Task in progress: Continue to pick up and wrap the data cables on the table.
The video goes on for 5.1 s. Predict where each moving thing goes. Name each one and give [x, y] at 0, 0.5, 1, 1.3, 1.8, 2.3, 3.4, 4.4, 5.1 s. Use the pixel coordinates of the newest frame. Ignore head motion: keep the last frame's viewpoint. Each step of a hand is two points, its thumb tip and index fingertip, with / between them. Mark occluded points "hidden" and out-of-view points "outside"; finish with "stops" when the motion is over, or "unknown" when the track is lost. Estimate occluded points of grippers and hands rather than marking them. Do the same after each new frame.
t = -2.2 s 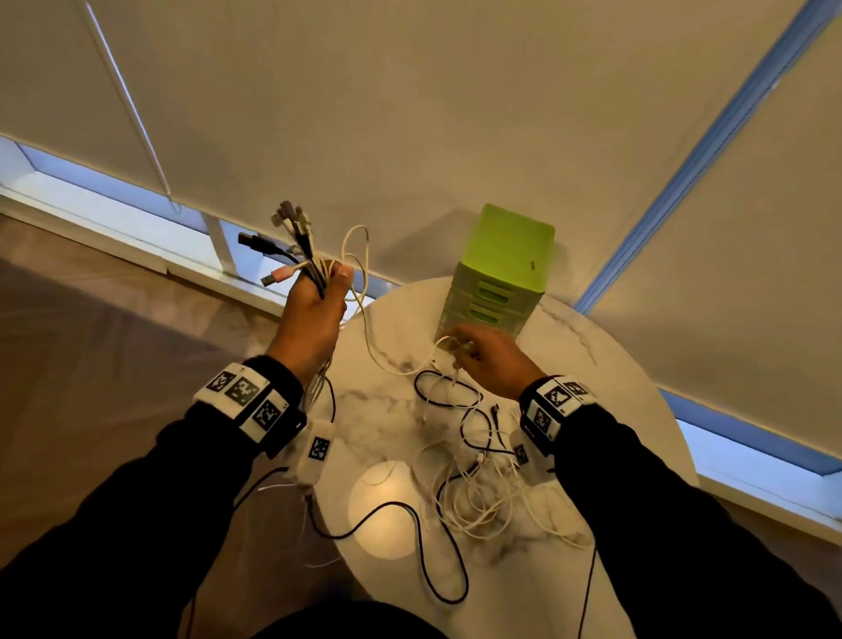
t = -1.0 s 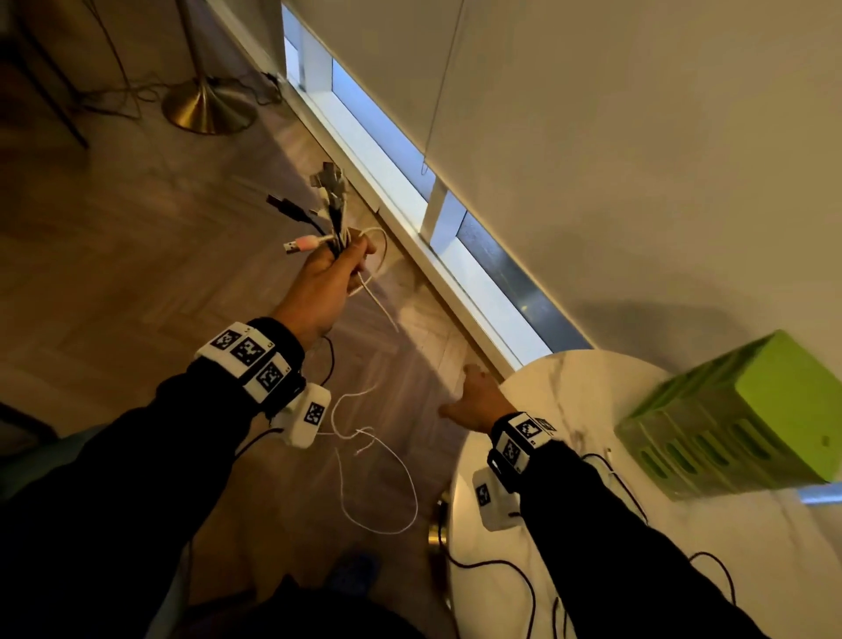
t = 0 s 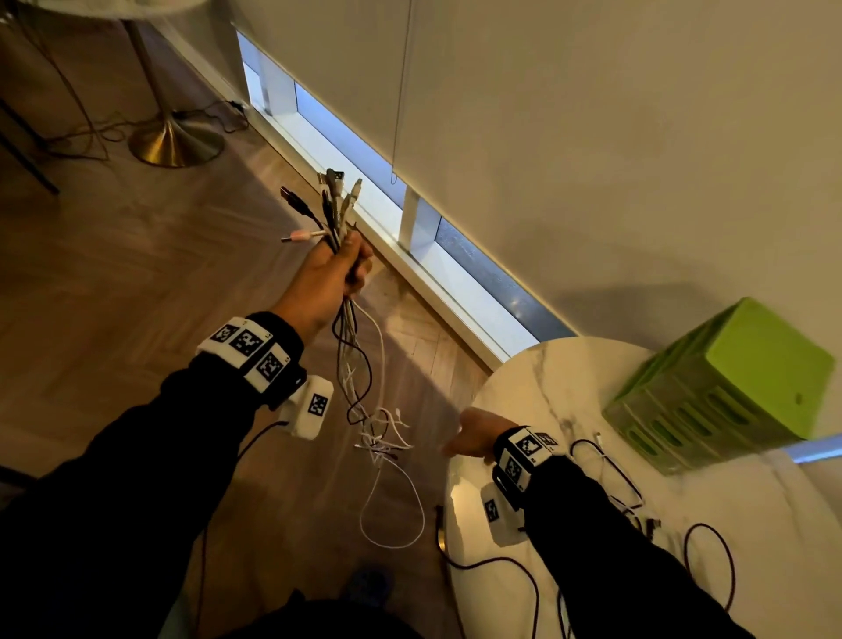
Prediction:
bundle of data cables: [337, 237] [427, 274] [450, 293] [489, 293] [539, 286] [512, 351] [660, 416] [694, 484] [703, 502]
left hand: [353, 234]/[369, 256] [444, 283]/[457, 299] [487, 301]/[473, 293] [478, 414]/[494, 378] [448, 379]/[433, 364] [544, 363]/[566, 365] [670, 436]/[645, 448] [710, 504]/[680, 532] [715, 518]/[690, 548]
right hand: [440, 446]/[443, 429] [407, 316]/[397, 282] [425, 339]/[413, 348] [462, 313]/[480, 338] [509, 313]/[531, 333] [503, 378]/[485, 392] [585, 611]/[587, 602] [680, 626]/[677, 624] [659, 630]/[658, 622]

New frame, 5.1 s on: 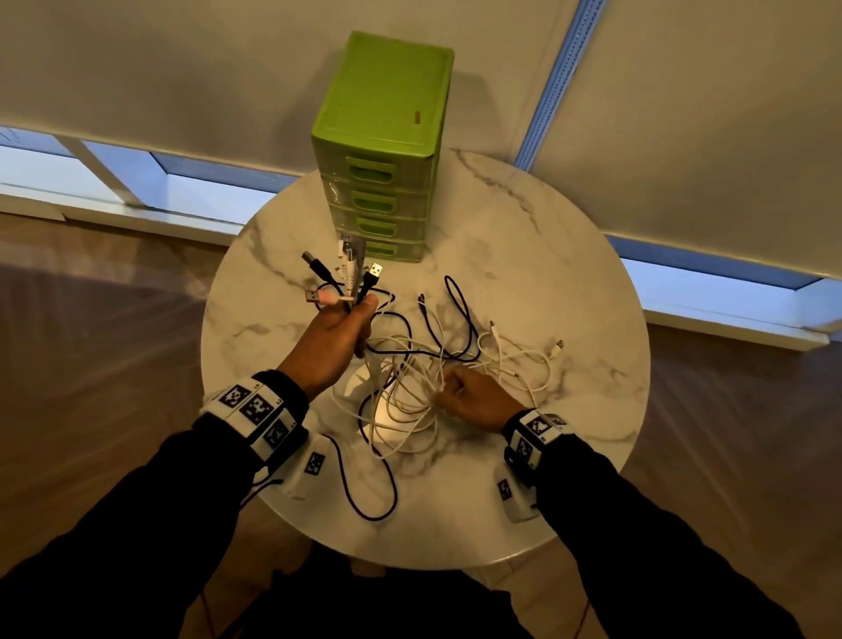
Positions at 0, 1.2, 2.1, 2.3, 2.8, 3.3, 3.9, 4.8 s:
bundle of data cables: [350, 287] [362, 279] [260, 280] [233, 273] [58, 167] [289, 248] [30, 116] [195, 171]
white data cable: [507, 369] [486, 324] [319, 443] [295, 451] [266, 367] [319, 306] [287, 305] [290, 311]
left hand: [371, 292]/[359, 336] [396, 282]/[380, 316] [287, 281]/[311, 330] [255, 268]/[287, 327] [70, 134]/[96, 189] [318, 249]/[338, 291] [64, 83]/[83, 142] [231, 180]/[249, 208]
right hand: [432, 396]/[437, 387] [472, 226]/[462, 219] [293, 309]/[300, 339] [256, 322]/[266, 352] [362, 389]/[381, 423] [341, 286]/[326, 289] [423, 350]/[422, 376] [335, 335]/[357, 359]

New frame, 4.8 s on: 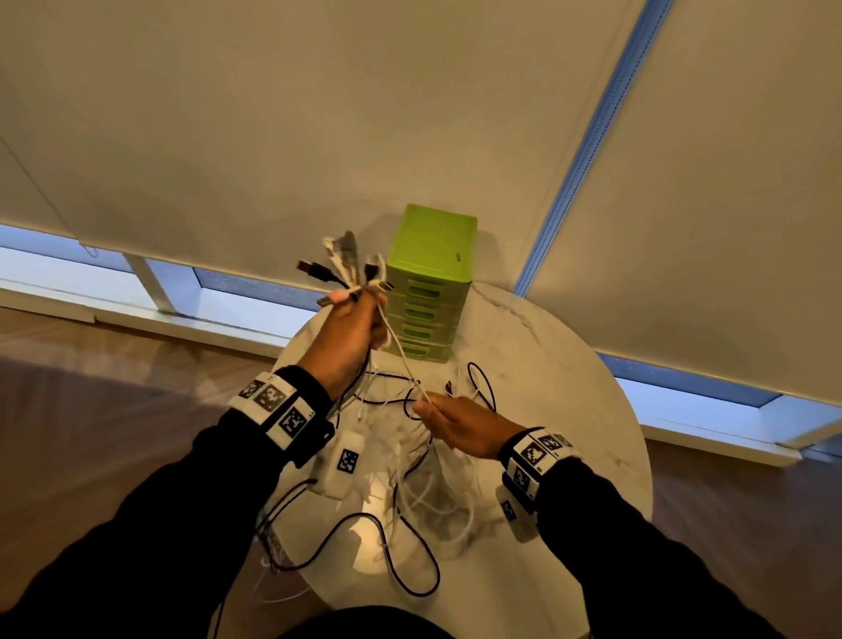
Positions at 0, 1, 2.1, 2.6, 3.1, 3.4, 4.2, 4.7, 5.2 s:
bundle of data cables: [353, 283] [88, 295] outside outside [27, 339] [42, 340] [175, 253] [125, 376] [251, 374]
white data cable: [410, 372] [195, 361] [40, 390] [40, 512] hidden hidden hidden hidden hidden
left hand: [369, 289]/[384, 306] [130, 285]/[155, 305] outside outside/[39, 353] [72, 316]/[103, 340] [84, 299]/[107, 312] [128, 387]/[123, 391] [156, 364]/[207, 345] [291, 380]/[251, 439]
right hand: [416, 402]/[428, 424] [161, 393]/[162, 351] [66, 402]/[76, 415] outside [57, 387]/[54, 403] [44, 383]/[57, 395] [82, 290]/[127, 308] [151, 431]/[114, 423] [245, 445]/[268, 443]

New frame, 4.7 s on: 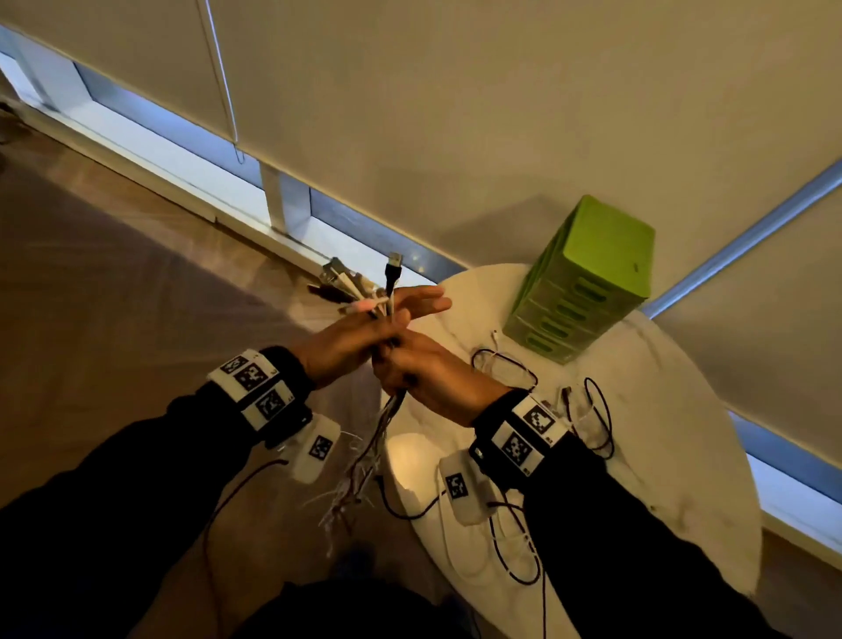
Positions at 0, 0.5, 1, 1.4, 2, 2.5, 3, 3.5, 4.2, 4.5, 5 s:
bundle of data cables: [379, 310] [478, 340] [516, 331] [547, 338] [537, 362] [530, 358] [534, 363] [517, 354] [492, 336] [519, 350] [487, 314]
white data cable: hidden [587, 483] [551, 459] [584, 476] [569, 457] [574, 451] [572, 456] [553, 440] [584, 372] [599, 376] [595, 365]
left hand: [418, 309]/[440, 299] [516, 359]/[462, 401] [551, 344]/[517, 360] [573, 349]/[551, 372] [569, 374]/[530, 411] [558, 373]/[534, 392] [558, 379]/[535, 394] [542, 372]/[522, 388] [518, 350]/[498, 367] [562, 378]/[547, 388] [529, 321]/[526, 339]
right hand: [387, 367]/[366, 351] [412, 395]/[422, 398] [505, 482]/[506, 475] [581, 473]/[579, 480] [521, 471]/[525, 477] [535, 465]/[541, 462] [563, 466]/[555, 457] [507, 463]/[500, 459] [554, 377]/[554, 356] [584, 358]/[569, 354] [565, 382]/[561, 400]

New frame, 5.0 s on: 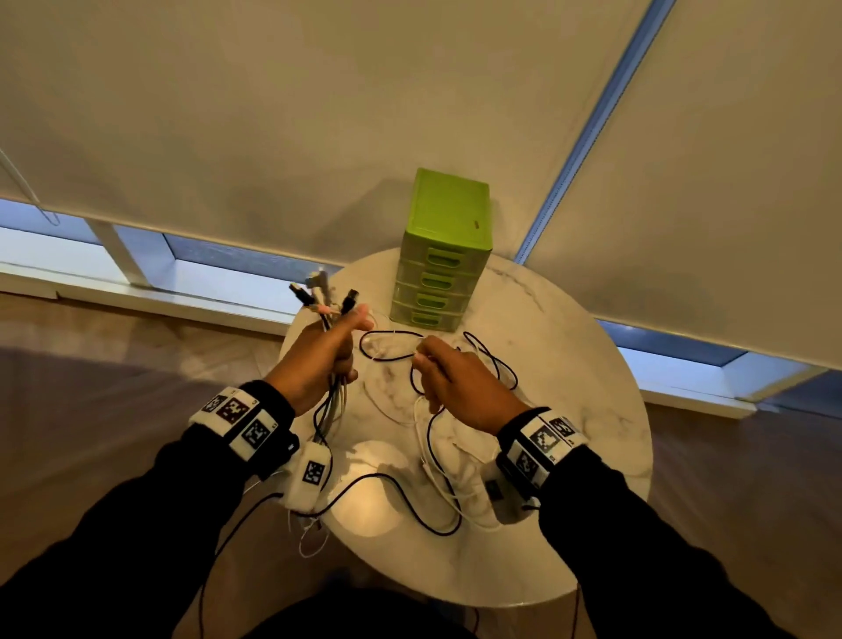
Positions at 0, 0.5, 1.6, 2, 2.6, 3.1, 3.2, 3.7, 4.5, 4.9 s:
bundle of data cables: [325, 312] [335, 319] [367, 281] [315, 234] [393, 281] [308, 230] [306, 232] [178, 266] [71, 330] [68, 345]
white data cable: [401, 333] [373, 344] [400, 296] [400, 349] [444, 278] [412, 319] [413, 318] [315, 304] [177, 381] [208, 409]
black data cable: [432, 424] [432, 424] [432, 424] [432, 424] [432, 424] [432, 424] [432, 424] [432, 424] [432, 424] [455, 437]
left hand: [366, 307]/[374, 324] [372, 310]/[379, 335] [390, 274]/[413, 299] [329, 216]/[340, 248] [416, 277]/[424, 302] [336, 220]/[348, 239] [337, 222]/[350, 244] [222, 249]/[251, 258] [115, 304]/[149, 307] [111, 315]/[148, 319]
right hand: [417, 354]/[422, 371] [370, 356]/[370, 363] [400, 307]/[390, 315] [429, 389]/[437, 416] [463, 284]/[459, 317] [452, 361]/[459, 387] [456, 350]/[461, 372] [355, 314]/[356, 317] [255, 434]/[262, 411] [303, 508]/[292, 499]

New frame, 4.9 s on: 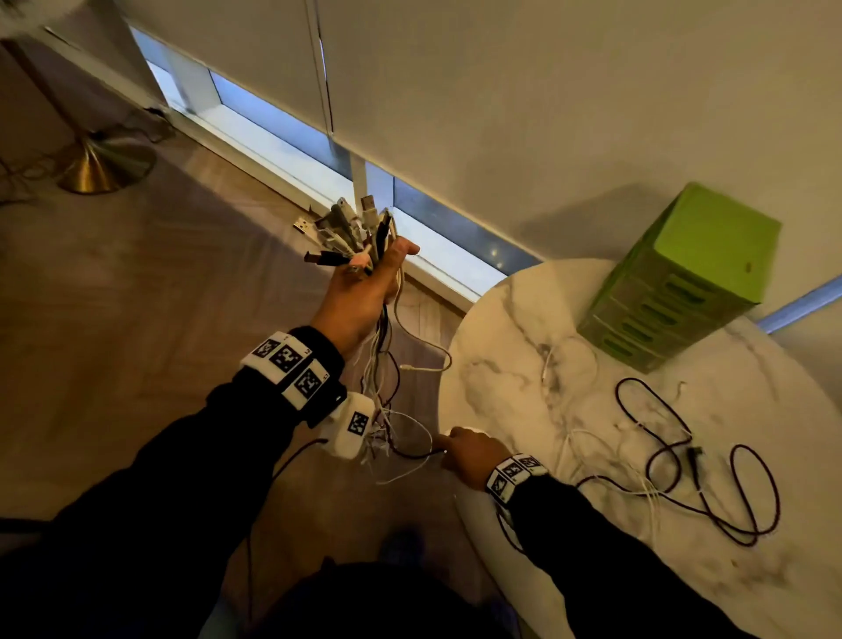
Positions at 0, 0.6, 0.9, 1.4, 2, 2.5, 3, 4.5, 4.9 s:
bundle of data cables: [362, 253] [400, 236] [421, 248] [289, 230] [290, 226] [258, 223] [341, 256] [469, 337] [537, 357]
white data cable: [428, 345] [449, 318] [454, 326] [401, 234] [342, 290] [379, 257] hidden hidden hidden
black data cable: [618, 485] [599, 462] [630, 402] stops
left hand: [397, 240]/[415, 253] [433, 227]/[449, 239] [458, 243]/[474, 261] [313, 216]/[342, 232] [317, 213]/[333, 249] [285, 208]/[298, 244] [375, 260]/[369, 292] [498, 324]/[524, 326] [568, 373]/[535, 415]
right hand: [441, 462]/[432, 449] [581, 420]/[578, 419] [487, 352]/[496, 315] [415, 284]/[415, 287] [340, 307]/[344, 312] [410, 317]/[415, 323] [317, 297]/[306, 294] [470, 385]/[479, 383] [467, 428]/[470, 403]

